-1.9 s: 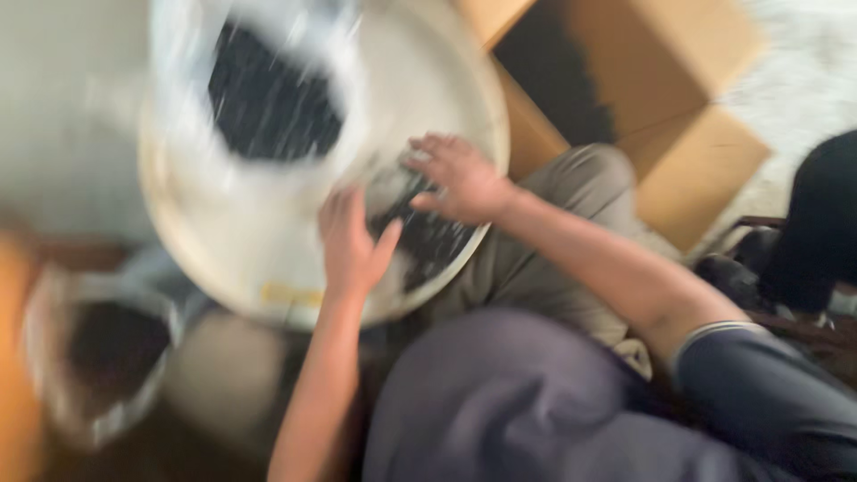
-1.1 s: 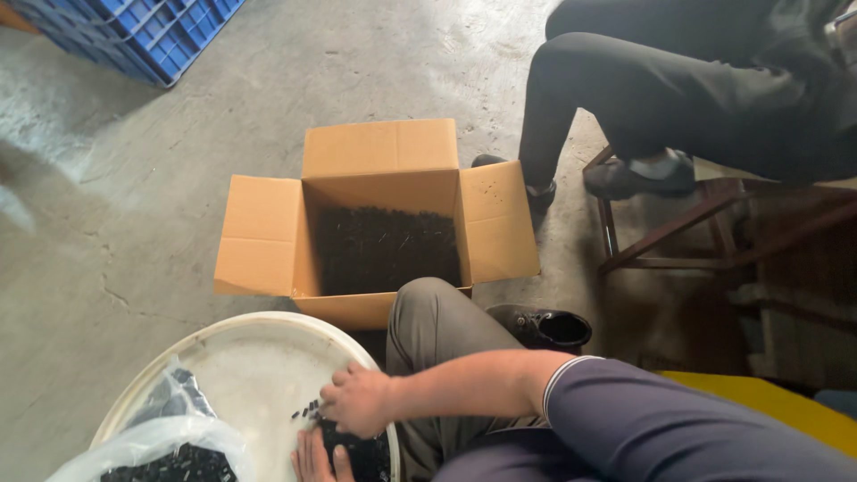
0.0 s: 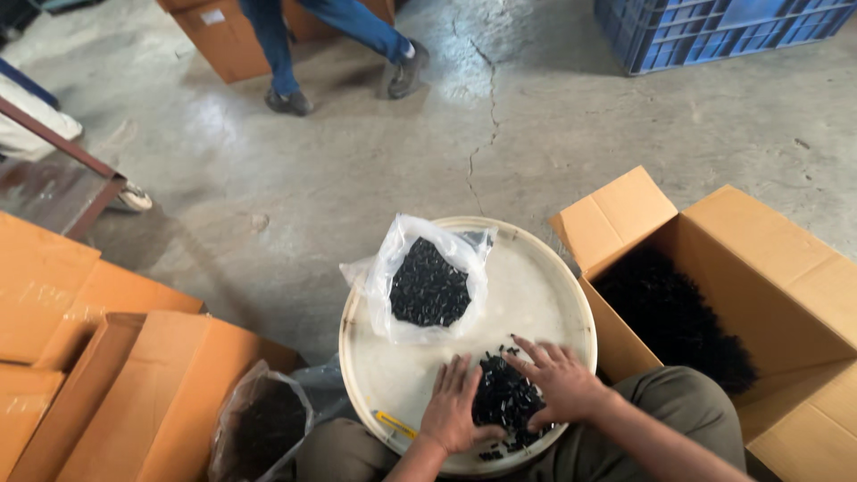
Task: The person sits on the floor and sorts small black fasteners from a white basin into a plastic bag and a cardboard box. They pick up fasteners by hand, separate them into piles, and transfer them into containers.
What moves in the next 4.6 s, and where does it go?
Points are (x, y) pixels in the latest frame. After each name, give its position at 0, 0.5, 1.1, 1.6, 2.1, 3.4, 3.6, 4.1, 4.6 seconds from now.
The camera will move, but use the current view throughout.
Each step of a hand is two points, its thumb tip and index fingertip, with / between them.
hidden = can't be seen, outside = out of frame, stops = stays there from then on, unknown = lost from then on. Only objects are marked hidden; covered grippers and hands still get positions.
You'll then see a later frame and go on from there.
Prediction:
pile of small black fasteners: (506, 399) (514, 398) (506, 394) (500, 423) (500, 423) (478, 384) (487, 396) (494, 399) (498, 395)
left hand: (506, 433)/(477, 364) (529, 383)/(485, 357) (497, 364)/(491, 371) (442, 303)/(457, 320) (409, 323)/(419, 327) (451, 320)/(451, 323) (470, 330)/(457, 322) (463, 331)/(457, 331) (430, 317)/(442, 331)
right hand: (537, 434)/(507, 356) (519, 419)/(492, 372) (526, 395)/(521, 383) (465, 347)/(465, 326) (485, 294)/(491, 303) (499, 425)/(476, 365) (489, 415)/(471, 365) (489, 379)/(493, 370) unknown

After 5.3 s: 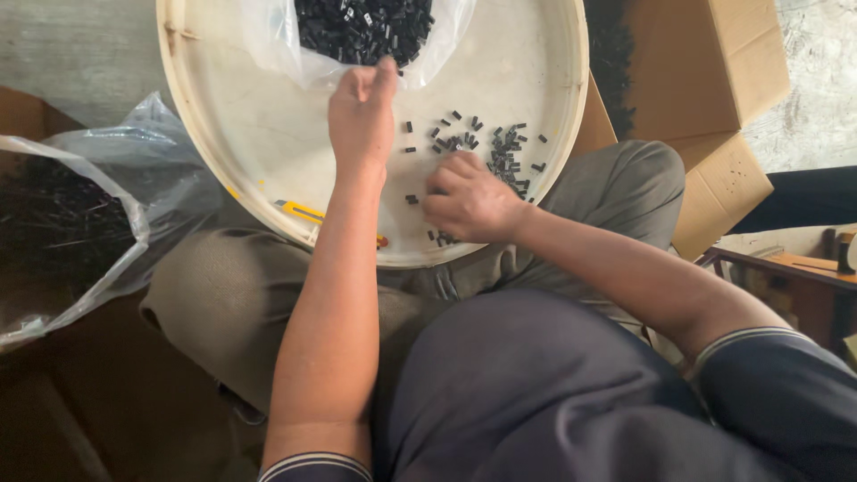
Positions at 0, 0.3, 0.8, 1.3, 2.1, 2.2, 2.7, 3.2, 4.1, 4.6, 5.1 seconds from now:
pile of small black fasteners: (482, 171) (496, 188) (500, 183) (482, 182) (470, 205) (470, 205) (469, 206) (481, 212) (467, 204) (462, 194) (458, 179)
left hand: (391, 70)/(390, 89) (444, 126)/(424, 111) (445, 202)/(444, 144) (464, 183)/(464, 157) (405, 74)/(385, 36) (420, 97)/(410, 69) (439, 158)/(451, 122) (438, 177)/(458, 134) (423, 214)/(425, 188) (439, 198)/(438, 173) (439, 211)/(434, 174)
right hand: (438, 224)/(436, 211) (461, 156)/(464, 123) (499, 198)/(506, 122) (487, 192)/(473, 142) (486, 34)/(492, 17) (509, 74)/(513, 63) (483, 159)/(481, 146) (519, 164)/(517, 152) (481, 229)/(483, 163) (477, 203)/(468, 158) (481, 208)/(491, 193)

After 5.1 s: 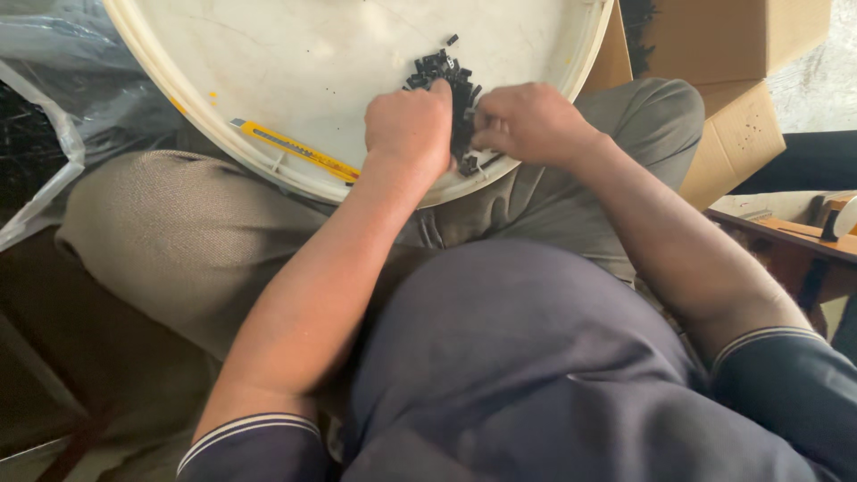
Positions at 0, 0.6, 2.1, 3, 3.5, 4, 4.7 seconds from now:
pile of small black fasteners: (455, 104) (466, 98) (470, 88) (449, 84) (473, 109) (473, 109) (467, 84)
left hand: (432, 144)/(429, 101) (461, 138)/(462, 34) (450, 122)/(407, 32) (457, 40)/(437, 35) (425, 2)/(426, 20) outside/(403, 15) (495, 87)/(461, 19)
right hand: (479, 144)/(492, 127) (492, 142)/(506, 117) (485, 151)/(483, 45) (447, 120)/(434, 78) (463, 46)/(470, 46) outside (452, 113)/(459, 2)

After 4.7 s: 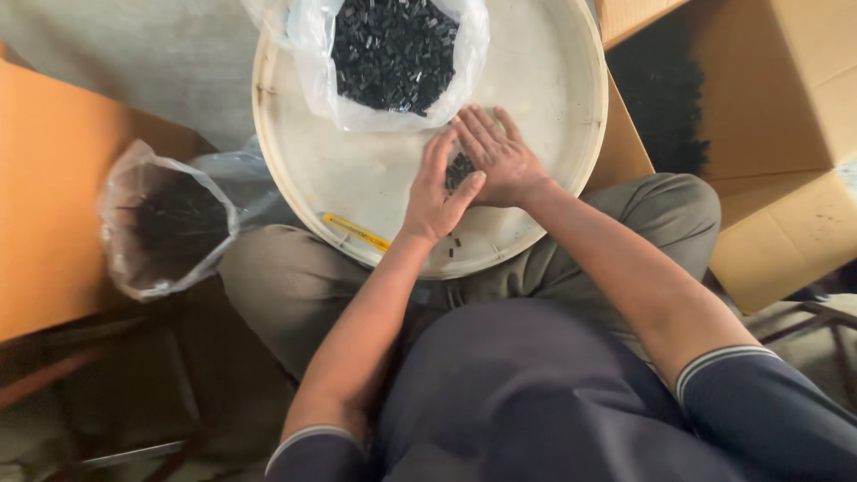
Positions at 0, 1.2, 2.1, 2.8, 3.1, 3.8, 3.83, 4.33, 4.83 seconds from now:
pile of small black fasteners: (461, 174) (433, 191) (456, 183) (448, 188) (448, 185) (464, 185) (463, 184) (468, 193) (476, 199)
left hand: (475, 176)/(450, 132) (360, 127)/(376, 119) (379, 119)/(391, 133) (409, 122)/(411, 126) (397, 120)/(409, 129) (424, 134)/(413, 137) (424, 134)/(413, 137) (417, 132)/(415, 136) (386, 131)/(398, 132)
right hand: (459, 194)/(460, 117) (461, 250)/(426, 188) (429, 241)/(414, 245) (469, 230)/(463, 215) (454, 229)/(449, 218) (447, 210)/(443, 185) (448, 210)/(444, 187) (454, 197)/(461, 193) (460, 94)/(460, 82)

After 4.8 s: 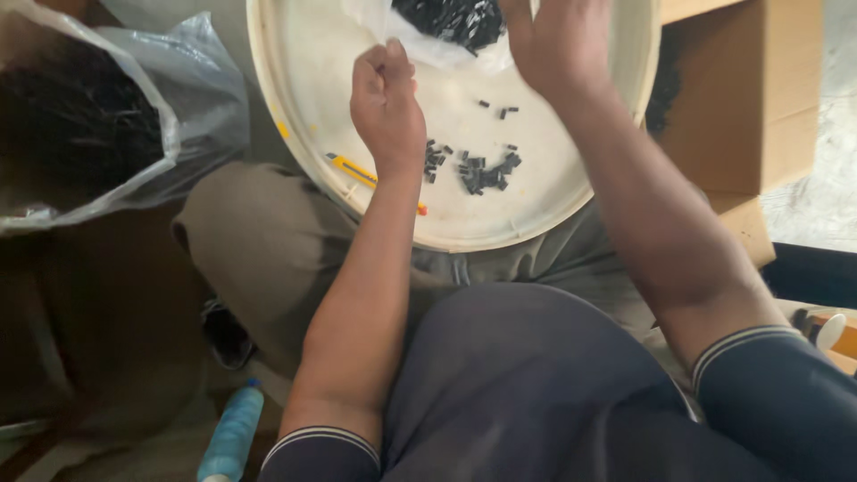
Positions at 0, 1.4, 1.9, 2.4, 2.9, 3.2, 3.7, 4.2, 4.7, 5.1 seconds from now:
pile of small black fasteners: (479, 169) (494, 158) (519, 149) (533, 148) (501, 144) (509, 149) (509, 149) (542, 151) (557, 158) (556, 156)
left hand: (395, 55)/(403, 60) (462, 55)/(461, 67) (497, 70)/(480, 70) (485, 89)/(470, 90) (481, 76)/(466, 79) (467, 70)/(446, 72) (463, 95)/(462, 60) (455, 117)/(478, 92) (453, 98)/(466, 66) (459, 101)/(459, 76)
right hand: (496, 36)/(501, 21) (489, 145)/(491, 129) (479, 175)/(498, 122) (489, 144)/(513, 144) (479, 145)/(490, 142) (523, 43)/(519, 68) (534, 26)/(540, 32) (537, 181)/(522, 151) (523, 173)/(519, 164) (522, 168)/(521, 159)

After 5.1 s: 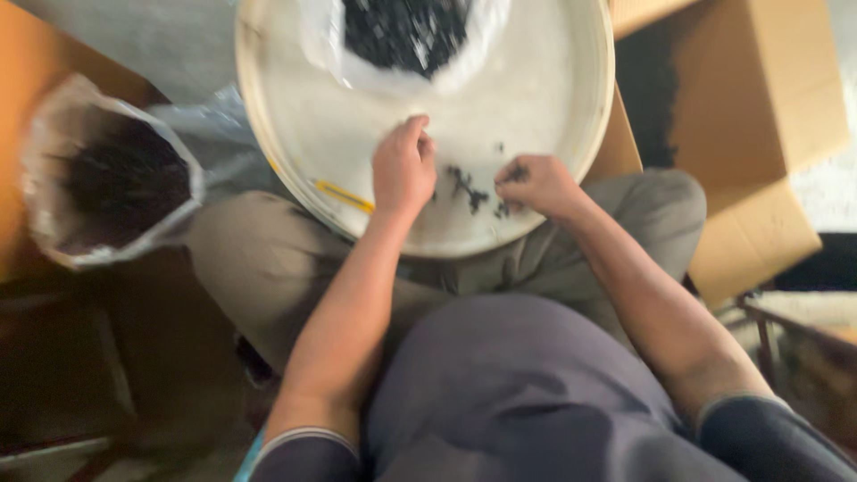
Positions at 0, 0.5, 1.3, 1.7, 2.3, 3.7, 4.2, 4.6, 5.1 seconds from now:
pile of small black fasteners: (474, 191) (474, 191) (491, 175) (500, 195) (505, 200) (432, 201) (497, 203) (497, 191) (492, 188)
left hand: (430, 144)/(426, 124) (431, 60)/(419, 20) (440, 188)/(453, 157) (424, 188)/(428, 161) (448, 197)/(451, 191) (394, 127)/(403, 123) (409, 130)/(415, 143) (438, 133)/(439, 142) (445, 137)/(450, 141)
right hand: (503, 193)/(504, 184) (488, 50)/(498, 34) (483, 185)/(470, 164) (494, 213)/(488, 200) (507, 214)/(500, 207) (441, 219)/(434, 205) (501, 194)/(503, 182) (490, 206)/(489, 191) (494, 197)/(490, 189)

